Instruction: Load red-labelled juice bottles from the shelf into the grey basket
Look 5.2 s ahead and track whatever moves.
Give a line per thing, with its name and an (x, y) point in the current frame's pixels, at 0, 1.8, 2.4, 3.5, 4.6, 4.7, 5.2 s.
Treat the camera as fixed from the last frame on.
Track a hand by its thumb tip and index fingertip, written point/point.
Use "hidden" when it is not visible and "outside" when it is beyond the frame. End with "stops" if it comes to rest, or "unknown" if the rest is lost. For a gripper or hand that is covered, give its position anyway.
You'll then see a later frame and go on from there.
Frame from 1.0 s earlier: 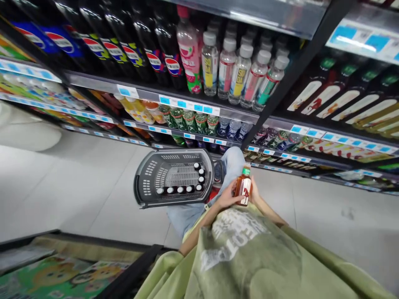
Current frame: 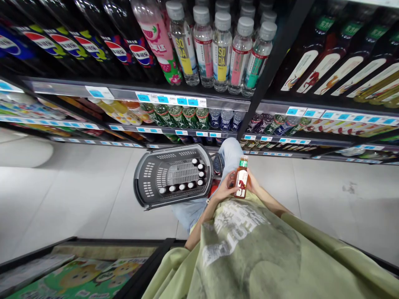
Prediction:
red-labelled juice bottle: (241, 179) (239, 181) (242, 182) (232, 180) (217, 188) (211, 191) (202, 202)
left hand: (239, 189)/(235, 170) (237, 192)/(236, 171) (242, 196)/(239, 176) (235, 190)/(229, 177) (219, 202)/(215, 184) (214, 204)/(210, 187) (199, 196)/(195, 202)
right hand: (244, 167)/(237, 171) (245, 167)/(240, 170) (242, 174)/(243, 173) (237, 174)/(236, 168) (212, 195)/(209, 188) (207, 198)/(204, 189) (212, 205)/(202, 194)

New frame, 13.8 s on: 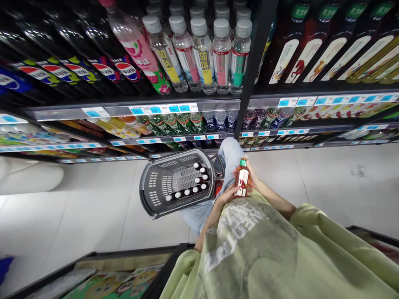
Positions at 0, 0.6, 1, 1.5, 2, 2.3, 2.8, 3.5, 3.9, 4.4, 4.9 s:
red-labelled juice bottle: (242, 179) (241, 180) (240, 179) (241, 179) (239, 181) (235, 183) (235, 183) (221, 188) (212, 196) (205, 200) (178, 191)
right hand: (247, 161)/(237, 167) (245, 159)/(238, 166) (245, 160)/(238, 166) (244, 160)/(237, 166) (239, 167)/(238, 168) (240, 168)/(239, 168) (241, 167)/(238, 168) (214, 188)/(215, 180) (213, 202)/(207, 192) (225, 196)/(218, 191) (243, 183)/(240, 182)

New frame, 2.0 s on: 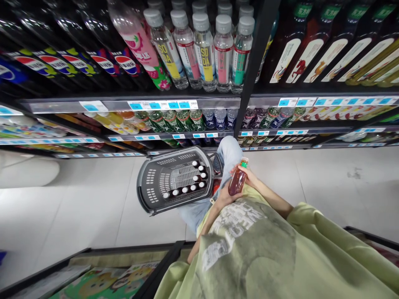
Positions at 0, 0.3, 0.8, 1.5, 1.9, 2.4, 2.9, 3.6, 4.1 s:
red-labelled juice bottle: (238, 180) (233, 182) (233, 182) (219, 186) (210, 194) (202, 198) (175, 189) (188, 184) hidden
right hand: (238, 166)/(237, 167) (239, 167)/(238, 167) (240, 166)/(236, 167) (212, 186)/(213, 179) (211, 200)/(204, 190) (223, 195)/(216, 189) (241, 182)/(238, 180) (240, 191)/(234, 190) (245, 181)/(234, 181)

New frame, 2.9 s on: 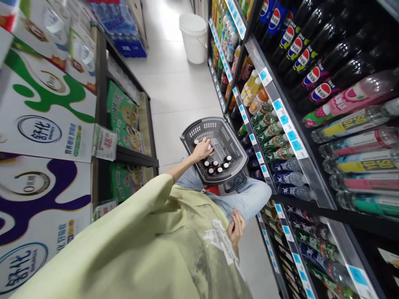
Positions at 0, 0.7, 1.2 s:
left hand: (212, 148)/(211, 145) (212, 157)/(212, 155) unknown
right hand: (229, 221)/(229, 215) (220, 223)/(218, 214) (230, 224)/(227, 211)

